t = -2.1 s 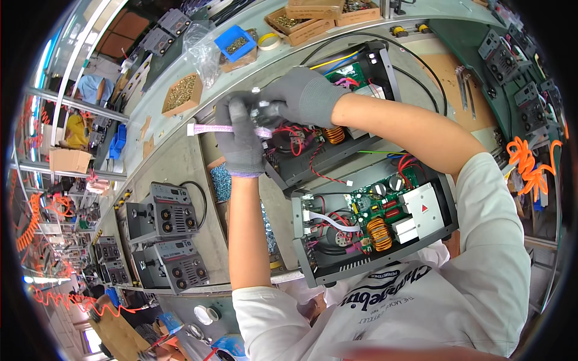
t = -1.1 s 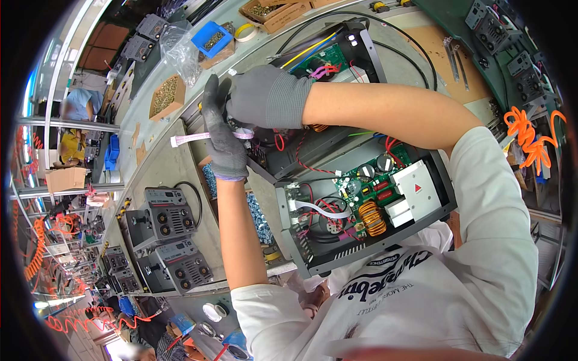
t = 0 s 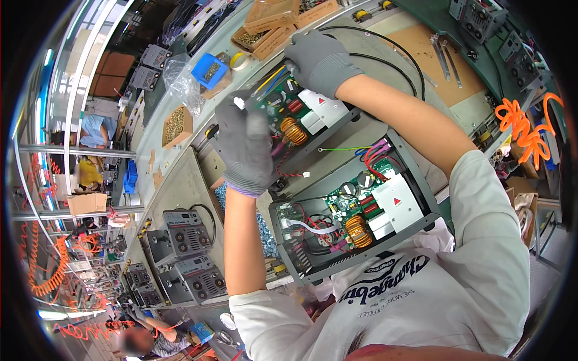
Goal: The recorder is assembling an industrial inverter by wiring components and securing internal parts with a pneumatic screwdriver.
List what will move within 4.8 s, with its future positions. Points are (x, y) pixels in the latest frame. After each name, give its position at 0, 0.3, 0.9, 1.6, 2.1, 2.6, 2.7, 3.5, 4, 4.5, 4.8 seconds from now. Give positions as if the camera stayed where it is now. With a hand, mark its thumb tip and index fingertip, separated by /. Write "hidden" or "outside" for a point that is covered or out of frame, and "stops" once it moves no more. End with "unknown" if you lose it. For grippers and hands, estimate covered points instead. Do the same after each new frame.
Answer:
open grey inverter chassis: (289, 122) (288, 126) (288, 126) (294, 126) (293, 127) (290, 127) (294, 126) (287, 132) (279, 129) stops
white ribbon cable: (240, 104) (228, 116) hidden hidden hidden hidden hidden (246, 143) stops
red and black twisted wire with white plug: (287, 174) (287, 174) (287, 174) (287, 174) (287, 174) (287, 174) (287, 174) (287, 174) (287, 174) (303, 177) (267, 176)
left hand: (260, 107)/(247, 96) (230, 115)/(231, 117) (272, 134)/(264, 135) (270, 138)/(260, 142) (268, 141)/(259, 145) (269, 140)/(255, 142) (269, 140)/(248, 135) (249, 124)/(231, 100) (206, 120)/(215, 108) (211, 118)/(220, 110) (214, 119)/(222, 112)
right hand: (293, 61)/(295, 55) (292, 64)/(296, 57) (296, 68)/(292, 58) (299, 69)/(299, 65) (298, 69)/(298, 65) (296, 70)/(296, 66) (298, 70)/(299, 66) (292, 71)/(298, 64) (281, 138)/(271, 128) (301, 167)/(288, 176) (273, 185)/(269, 182)

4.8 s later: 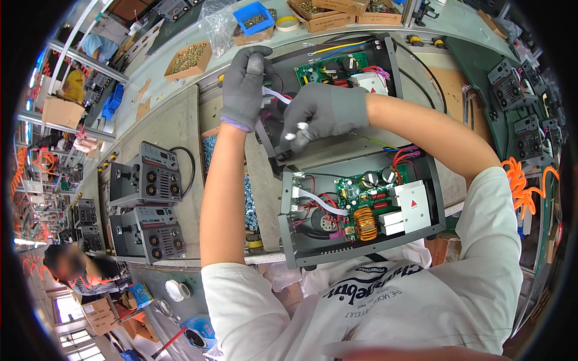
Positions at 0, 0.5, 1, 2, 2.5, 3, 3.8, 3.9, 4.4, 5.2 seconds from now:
open grey inverter chassis: (321, 99) (321, 97) (319, 98) (324, 97) (322, 102) (332, 103) stops
red and black twisted wire with white plug: (294, 135) (272, 98) (268, 110) (270, 107) hidden hidden hidden hidden hidden hidden
left hand: (261, 54)/(270, 53) (243, 49)/(264, 51) (239, 54)/(265, 53) (240, 58)/(267, 55) (251, 61)/(264, 57) (281, 79)/(279, 72) (242, 71)/(254, 58) (242, 72)/(256, 59) (247, 75)/(259, 61) (250, 69)/(262, 66)
right hand: (296, 147)/(289, 143) (277, 112)/(274, 102) (275, 111)/(273, 108) (271, 107)/(274, 101) (274, 74)/(272, 66) (283, 78)/(288, 64) (280, 83)/(274, 75) (279, 85)/(274, 77) (275, 87)/(277, 84) (389, 88)/(369, 73)

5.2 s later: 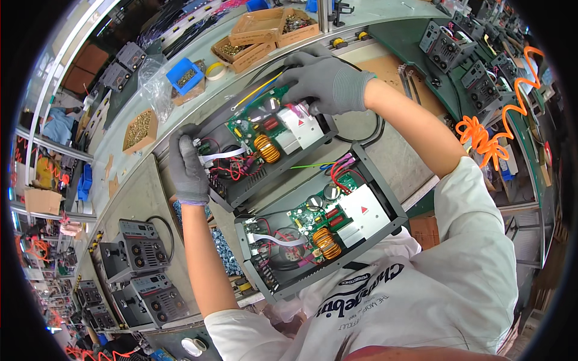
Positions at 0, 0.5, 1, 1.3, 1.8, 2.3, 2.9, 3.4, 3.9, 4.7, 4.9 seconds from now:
left hand: (182, 138)/(193, 130) (223, 119)/(218, 114) (263, 101)/(259, 95) (267, 105)/(264, 96) (233, 100)/(223, 93) (231, 113)/(225, 112) (231, 112)/(224, 110) (235, 100)/(224, 99) (224, 85)/(221, 89) (229, 80)/(232, 85) (235, 103)/(239, 104)
right hand: (312, 107)/(288, 101) (280, 96)/(277, 88) (279, 95)/(269, 88) (285, 99)/(271, 91) (284, 96)/(278, 91) (289, 97)/(288, 93) (283, 94)/(277, 91) (274, 90)/(267, 86) (277, 82)/(272, 76) (288, 70)/(288, 63) (289, 69)/(290, 62)

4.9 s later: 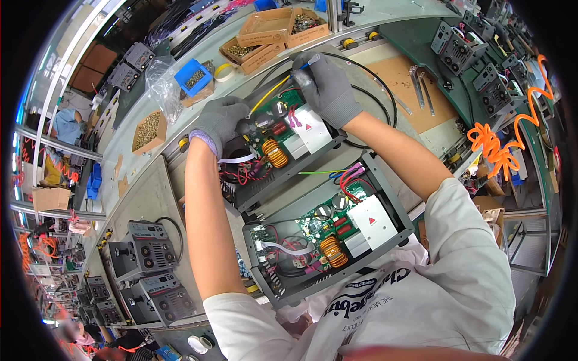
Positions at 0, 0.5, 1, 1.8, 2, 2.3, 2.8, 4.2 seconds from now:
yellow ground wire: (268, 94) (280, 87) (280, 79) (269, 85) (267, 86) stops
left hand: (245, 106)/(249, 107) (253, 111)/(266, 96) (257, 93)/(272, 88) (272, 85)/(273, 92) (257, 94)/(243, 98) (251, 92)/(240, 88) (290, 65)/(289, 58) (289, 84)/(289, 80)
right hand: (299, 74)/(300, 66) (298, 75)/(299, 67) (295, 73)/(297, 66) (297, 90)/(290, 81) (302, 92)/(295, 81) (309, 101)/(299, 91) (308, 100)/(303, 93) (311, 102)/(307, 93)

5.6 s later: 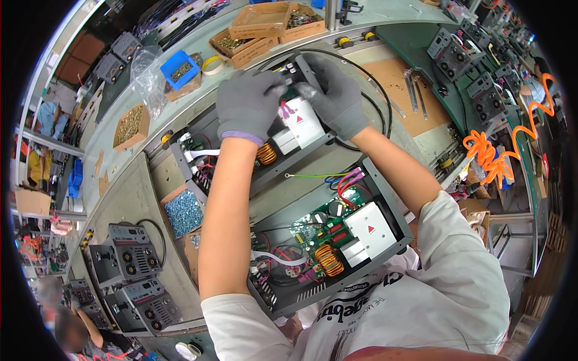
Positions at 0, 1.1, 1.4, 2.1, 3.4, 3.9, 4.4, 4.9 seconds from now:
open grey inverter chassis: (258, 137) (257, 139) (256, 143) (261, 136) (267, 140) stops
red wires with pink terminals: (287, 110) (287, 110) (287, 110) (289, 83) (304, 72) (303, 74) stops
left hand: (283, 86)/(280, 79) (284, 76)/(275, 75) (288, 81)/(280, 79) (293, 101)/(290, 88) (275, 86)/(279, 73) (275, 84)/(273, 77) (274, 89)/(274, 81) (278, 86)/(278, 81)
right hand: (303, 87)/(311, 58) (308, 85)/(313, 58) (311, 91)/(315, 61) (307, 92)/(311, 62) (308, 90)/(313, 86) (313, 95)/(319, 92) stops

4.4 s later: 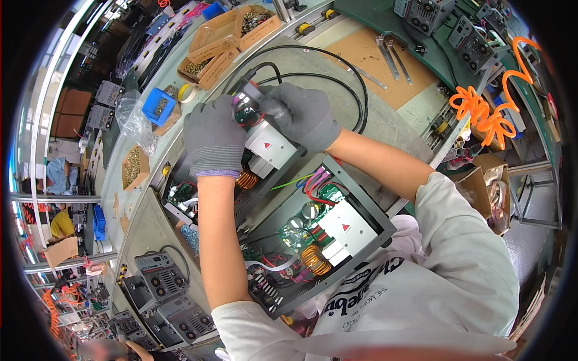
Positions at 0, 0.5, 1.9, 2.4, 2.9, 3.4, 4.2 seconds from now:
red wires with pink terminals: (237, 101) (237, 100) (240, 91) (240, 90) (233, 95) (230, 95) (230, 90)
left hand: (229, 111)/(227, 103) (231, 109)/(230, 103) (263, 108)/(251, 100) (233, 107)/(232, 98) (229, 107)/(225, 103) (226, 109)/(223, 103) (227, 102)/(220, 91)
right hand: (263, 107)/(269, 102) (261, 111)/(268, 105) (258, 104)/(263, 93) (257, 111)/(257, 76) (258, 116)/(256, 84) (255, 117)/(254, 83) (250, 112)/(251, 83)

